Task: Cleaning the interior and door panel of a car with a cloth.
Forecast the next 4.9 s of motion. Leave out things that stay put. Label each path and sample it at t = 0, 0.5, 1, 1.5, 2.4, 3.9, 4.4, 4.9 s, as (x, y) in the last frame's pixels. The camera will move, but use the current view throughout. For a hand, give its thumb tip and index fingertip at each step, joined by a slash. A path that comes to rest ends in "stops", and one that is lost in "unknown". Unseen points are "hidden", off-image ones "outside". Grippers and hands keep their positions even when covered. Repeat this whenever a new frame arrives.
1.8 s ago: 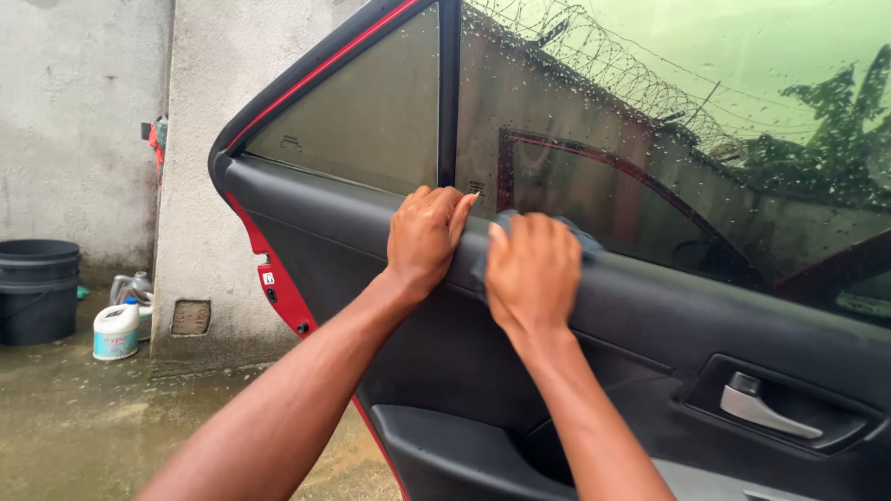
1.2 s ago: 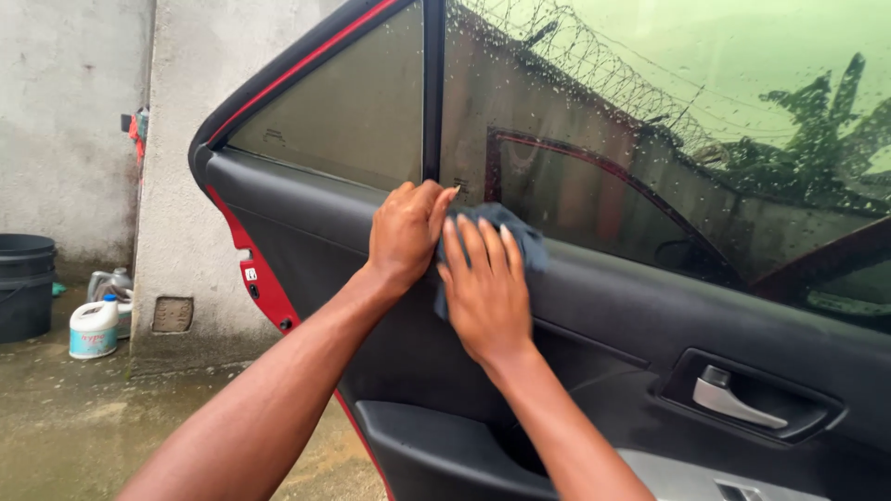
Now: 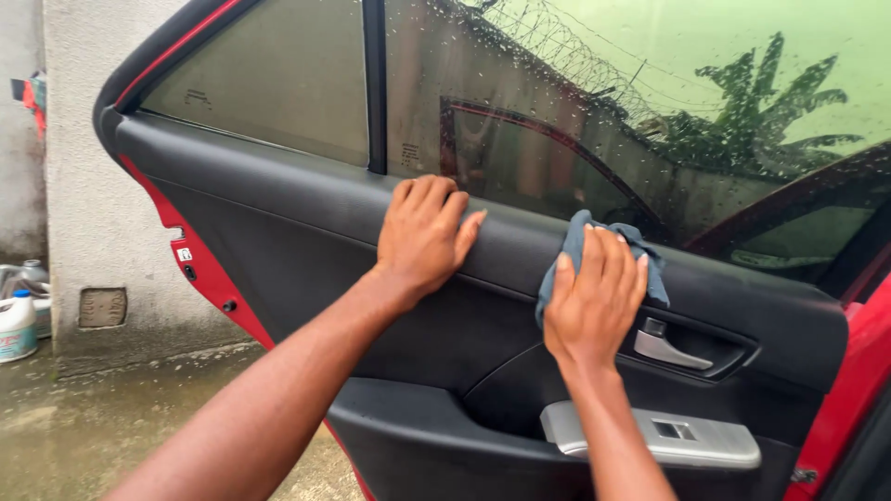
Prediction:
blue-gray cloth: (599, 262) (672, 283) (652, 295) (656, 334) (589, 371) (585, 367) (527, 391) (564, 380)
left hand: (481, 216)/(463, 202) (522, 252)/(510, 206) (555, 308)/(561, 252) (544, 378)/(561, 333) (541, 404)/(531, 397) (501, 381)/(512, 356) (473, 382)/(472, 378) (475, 388)/(472, 382)
right hand: (555, 257)/(583, 225) (626, 274)/(664, 249) (614, 317)/(629, 271) (647, 375)/(625, 336) (579, 400)/(572, 378) (558, 378)/(558, 360) (508, 412)/(500, 392) (551, 390)/(573, 368)

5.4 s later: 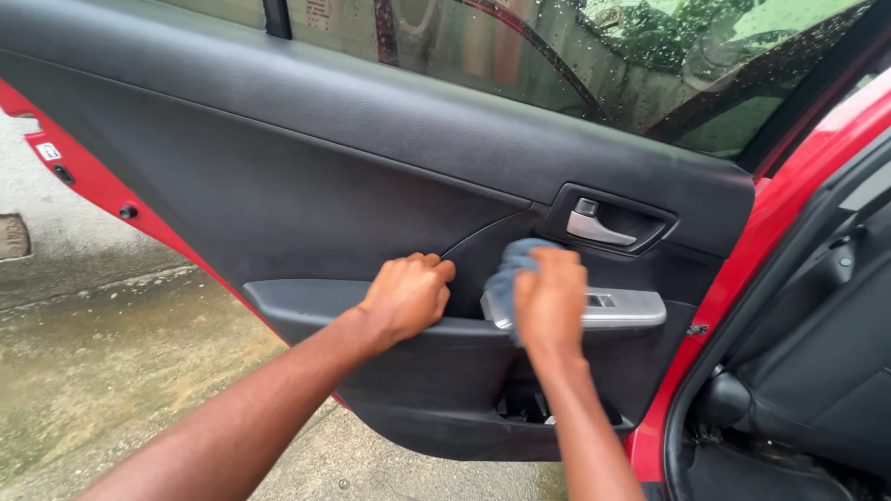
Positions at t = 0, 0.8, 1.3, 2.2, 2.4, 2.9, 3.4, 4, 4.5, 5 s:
blue-gray cloth: (523, 273) (553, 263) (623, 272) (656, 292) (672, 294) (547, 347) (558, 348) (617, 350) (628, 353) (638, 355)
left hand: (441, 288)/(440, 283) (511, 290)/(511, 282) (516, 291)/(513, 281) (516, 296)/(513, 283) (517, 294)/(514, 284) (517, 297)/(515, 285) (504, 302)/(493, 295) (521, 317)/(492, 301) (554, 356)/(586, 308) (554, 352)/(588, 305)
right hand: (529, 274)/(539, 253) (538, 275)/(553, 261) (602, 275)/(612, 266) (626, 304)/(625, 289) (633, 307)/(649, 302) (562, 337)/(574, 313) (533, 337)/(549, 311) (646, 348)/(649, 334) (598, 334)/(627, 339) (608, 344)/(647, 358)

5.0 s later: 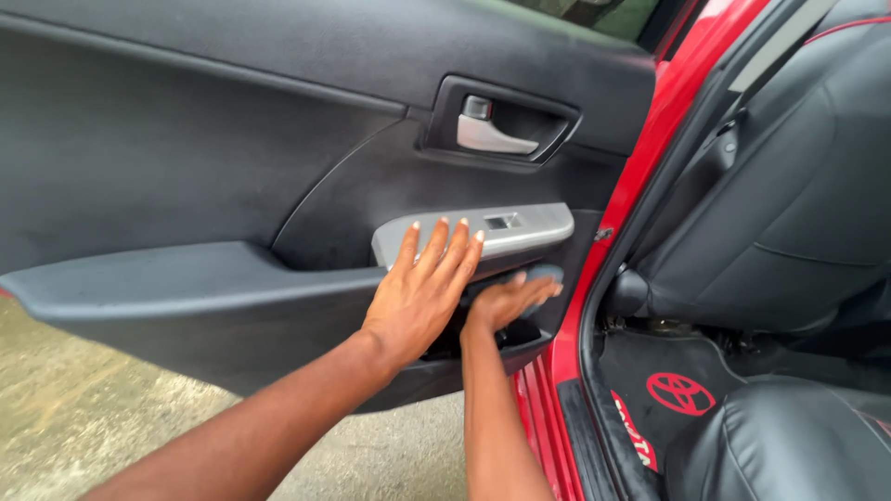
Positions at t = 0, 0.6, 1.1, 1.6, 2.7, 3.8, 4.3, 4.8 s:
blue-gray cloth: (540, 277) (528, 286) (518, 273) (467, 304) (434, 312) (357, 296) (322, 304) (227, 293)
left hand: (448, 293)/(475, 235) (450, 291)/(475, 237) (458, 353)/(488, 312) (428, 394)/(437, 363) (428, 407)/(431, 370) (251, 345)/(250, 315) (151, 281)/(147, 271) (0, 276)/(2, 267)
right hand: (511, 272)/(549, 278) (532, 285)/(565, 283) (507, 287)/(514, 289) (483, 297)/(509, 287) (430, 318)/(439, 300) (320, 309)/(336, 272) (267, 251)/(294, 263) (130, 298)/(165, 277)

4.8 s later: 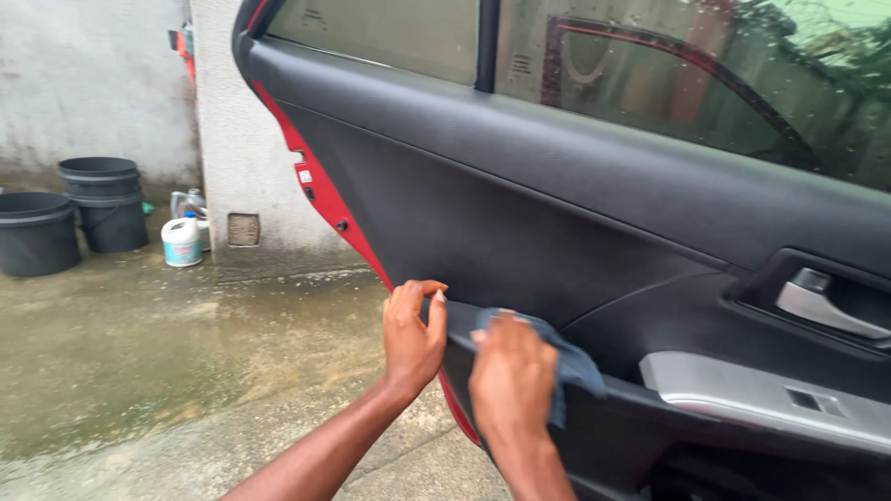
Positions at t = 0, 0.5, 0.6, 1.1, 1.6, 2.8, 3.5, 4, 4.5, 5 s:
blue-gray cloth: (543, 355) (495, 327) (495, 329) (461, 325) (508, 349) (450, 328) (452, 409) (465, 424) (463, 415) (464, 400)
left hand: (440, 296)/(441, 291) (391, 285)/(395, 282) (385, 284)/(389, 281) (381, 326)/(386, 321) (412, 341)/(414, 326) (475, 338)/(454, 319) (464, 411)/(456, 386) (470, 425)/(470, 404) (472, 414)/(475, 396) (475, 401)/(469, 378)
right hand: (489, 334)/(505, 326) (433, 350)/(450, 309) (431, 351)/(449, 306) (439, 367)/(416, 328) (463, 372)/(484, 321) (498, 322)/(488, 299) (482, 342)/(474, 328) (472, 367)/(460, 328) (478, 371)/(469, 334) (485, 369)/(474, 333)

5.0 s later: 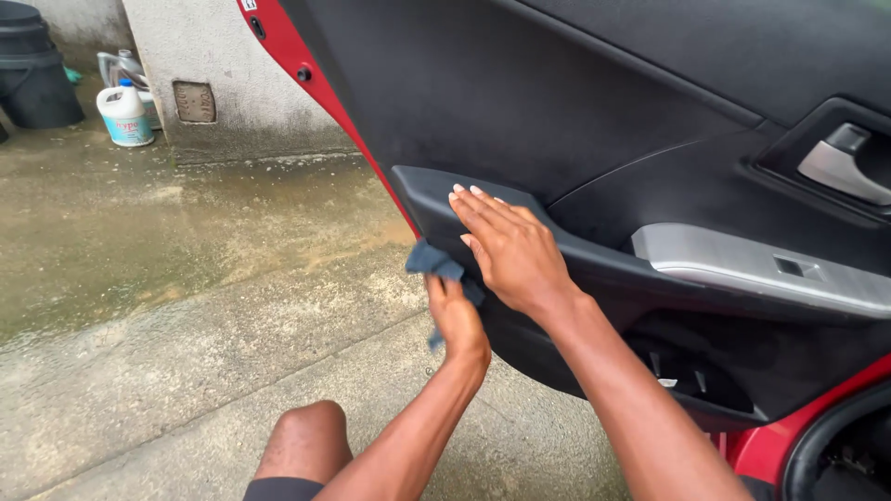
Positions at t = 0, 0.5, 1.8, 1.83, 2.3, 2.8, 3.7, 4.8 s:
blue-gray cloth: (440, 273) (462, 304) (490, 322) (488, 322) (503, 329) (588, 310) (568, 285) (569, 298)
left hand: (451, 274)/(445, 253) (491, 314)/(461, 292) (440, 302)/(425, 255) (440, 302)/(424, 253) (445, 313)/(431, 262) (512, 282)/(512, 233) (531, 269)/(534, 218) (514, 262)/(529, 220)
right hand: (464, 236)/(453, 198) (467, 232)/(449, 203) (484, 340)/(468, 309) (483, 346)/(469, 316) (521, 352)/(501, 319) (551, 308)/(592, 300) (550, 286)/(603, 274) (555, 301)/(595, 293)

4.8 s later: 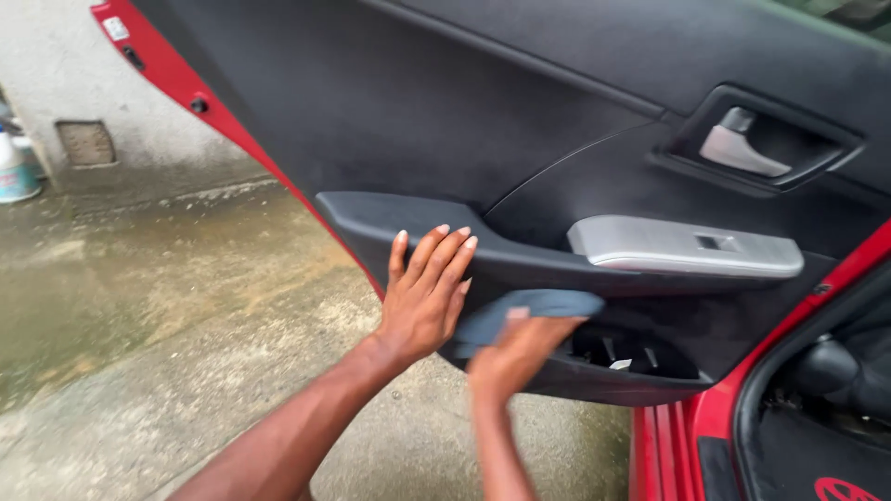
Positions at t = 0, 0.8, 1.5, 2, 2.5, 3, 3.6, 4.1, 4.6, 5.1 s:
blue-gray cloth: (523, 310) (554, 341) (524, 348) (559, 372) (602, 394) (548, 383) (624, 386) (635, 379) (662, 384) (695, 384)
left hand: (462, 284)/(470, 241) (473, 347)/(499, 308) (461, 353)/(496, 316) (473, 365)/(507, 330) (515, 386)/(554, 358) (521, 381)/(554, 354) (606, 388)/(621, 362) (602, 385)/(598, 373) (597, 380)/(603, 372) (598, 382)/(605, 376)
right hand: (510, 316)/(548, 301) (544, 348)/(567, 340) (520, 360)/(557, 353) (555, 374)/(581, 373) (597, 391)/(619, 387) (551, 383)/(567, 381) (618, 385)/(619, 377) (625, 380)/(644, 380) (660, 372)/(691, 380) (717, 371)/(735, 379)

